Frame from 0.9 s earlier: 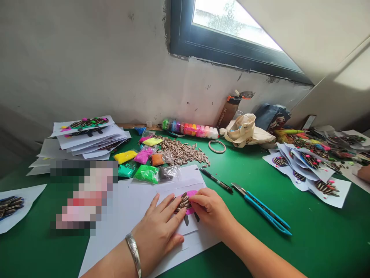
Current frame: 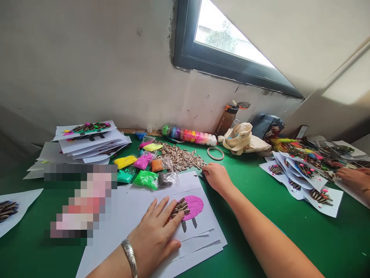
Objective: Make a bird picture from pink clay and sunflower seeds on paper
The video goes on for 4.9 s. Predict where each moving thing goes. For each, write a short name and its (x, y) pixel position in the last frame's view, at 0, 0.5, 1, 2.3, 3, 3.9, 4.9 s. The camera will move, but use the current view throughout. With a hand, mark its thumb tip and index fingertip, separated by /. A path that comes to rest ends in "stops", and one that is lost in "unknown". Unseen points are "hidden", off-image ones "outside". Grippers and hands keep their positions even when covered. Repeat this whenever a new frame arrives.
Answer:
striped sunflower seed: (203, 168) (190, 210) (187, 213) (188, 214) (191, 213) hidden hidden
left hand: (173, 234)/(184, 213) (169, 236)/(184, 216) (170, 237)/(184, 218) (176, 238)/(185, 220) (172, 225)/(176, 210) (166, 222)/(171, 215) (167, 225)/(171, 217)
right hand: (206, 171)/(203, 174) (196, 211)/(192, 213) (192, 213)/(188, 218) (194, 217)/(193, 224) (196, 212)/(197, 222) (171, 200)/(174, 207) (173, 202)/(176, 209)

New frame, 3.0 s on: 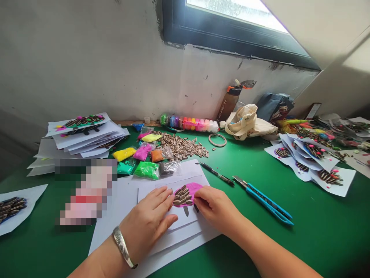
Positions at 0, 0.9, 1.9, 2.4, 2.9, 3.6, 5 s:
left hand: (173, 212)/(177, 197) (168, 209)/(173, 202) (169, 211)/(173, 204) (170, 213)/(172, 205) (170, 214)/(173, 207) (169, 213)/(172, 206) (174, 217)/(175, 201)
right hand: (198, 199)/(199, 207) (173, 188)/(176, 195) (174, 190)/(178, 196) (174, 189)/(179, 194) (173, 191)/(173, 194) (176, 193)/(174, 200) (183, 196)/(180, 204)

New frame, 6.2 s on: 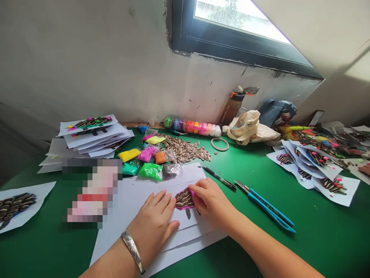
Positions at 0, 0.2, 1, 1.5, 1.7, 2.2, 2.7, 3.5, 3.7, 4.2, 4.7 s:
striped sunflower seed: hidden hidden hidden (193, 178) (193, 188) (190, 188) (189, 188) (192, 188) (190, 188) hidden hidden
left hand: (172, 218)/(176, 200) (172, 217)/(176, 200) (167, 221)/(172, 200) (171, 216)/(175, 200) (175, 214)/(179, 199) (177, 216)/(182, 198) (188, 215)/(190, 194) (188, 214)/(189, 195) (188, 214)/(189, 195) (182, 215)/(189, 195) (181, 216)/(188, 197)
right hand: (195, 195)/(187, 194) (195, 196)/(186, 193) (189, 156)/(189, 161) (198, 178)/(192, 180) (199, 189)/(192, 190) (198, 187)/(190, 189) (195, 186)/(189, 187) (197, 187)/(193, 190) (196, 188)/(194, 194) (205, 162)/(202, 166) (190, 161)/(188, 163)

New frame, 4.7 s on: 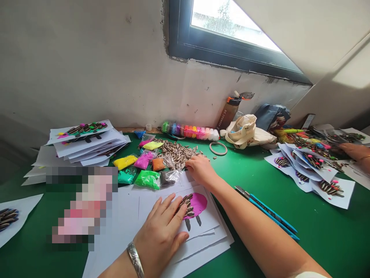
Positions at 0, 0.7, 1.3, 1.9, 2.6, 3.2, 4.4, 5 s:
striped sunflower seed: hidden (198, 201) (192, 199) (190, 197) (192, 199) hidden hidden hidden
striped sunflower seed: hidden hidden hidden hidden hidden (204, 178) (200, 194) (193, 199)
left hand: (181, 227)/(188, 206) (177, 217)/(182, 201) (181, 224)/(187, 207) (183, 226)/(190, 207) stops
right hand: (189, 166)/(187, 169) (203, 199)/(198, 202) (197, 199)/(192, 201) (195, 197)/(192, 204) (196, 197)/(196, 203) (205, 181)/(202, 184) (204, 189)/(202, 193) (201, 201)/(195, 206)

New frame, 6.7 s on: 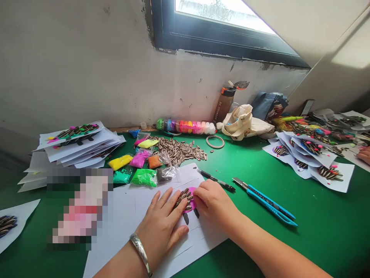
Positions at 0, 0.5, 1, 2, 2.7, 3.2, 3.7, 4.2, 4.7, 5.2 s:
right hand: (197, 195)/(198, 202) (198, 192)/(198, 199) (195, 153)/(195, 158) (199, 195)/(196, 198) (198, 196)/(197, 205) (198, 196)/(198, 203) (202, 195)/(200, 200) (200, 197)/(200, 205) (198, 195)/(198, 201) (202, 161)/(201, 166)

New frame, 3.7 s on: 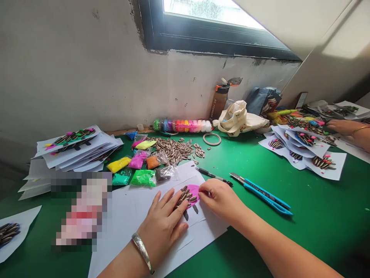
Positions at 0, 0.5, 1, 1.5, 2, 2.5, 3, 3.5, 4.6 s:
striped sunflower seed: hidden hidden hidden hidden (198, 166) (194, 198) (192, 198) (191, 197) (191, 201)
right hand: (200, 192)/(199, 197) (198, 194)/(198, 201) (197, 192)/(197, 198) (199, 159)/(198, 164) (202, 166)/(198, 168) (200, 197)/(197, 204) (198, 198)/(197, 205) (198, 199)/(195, 204) (195, 204)/(200, 207)

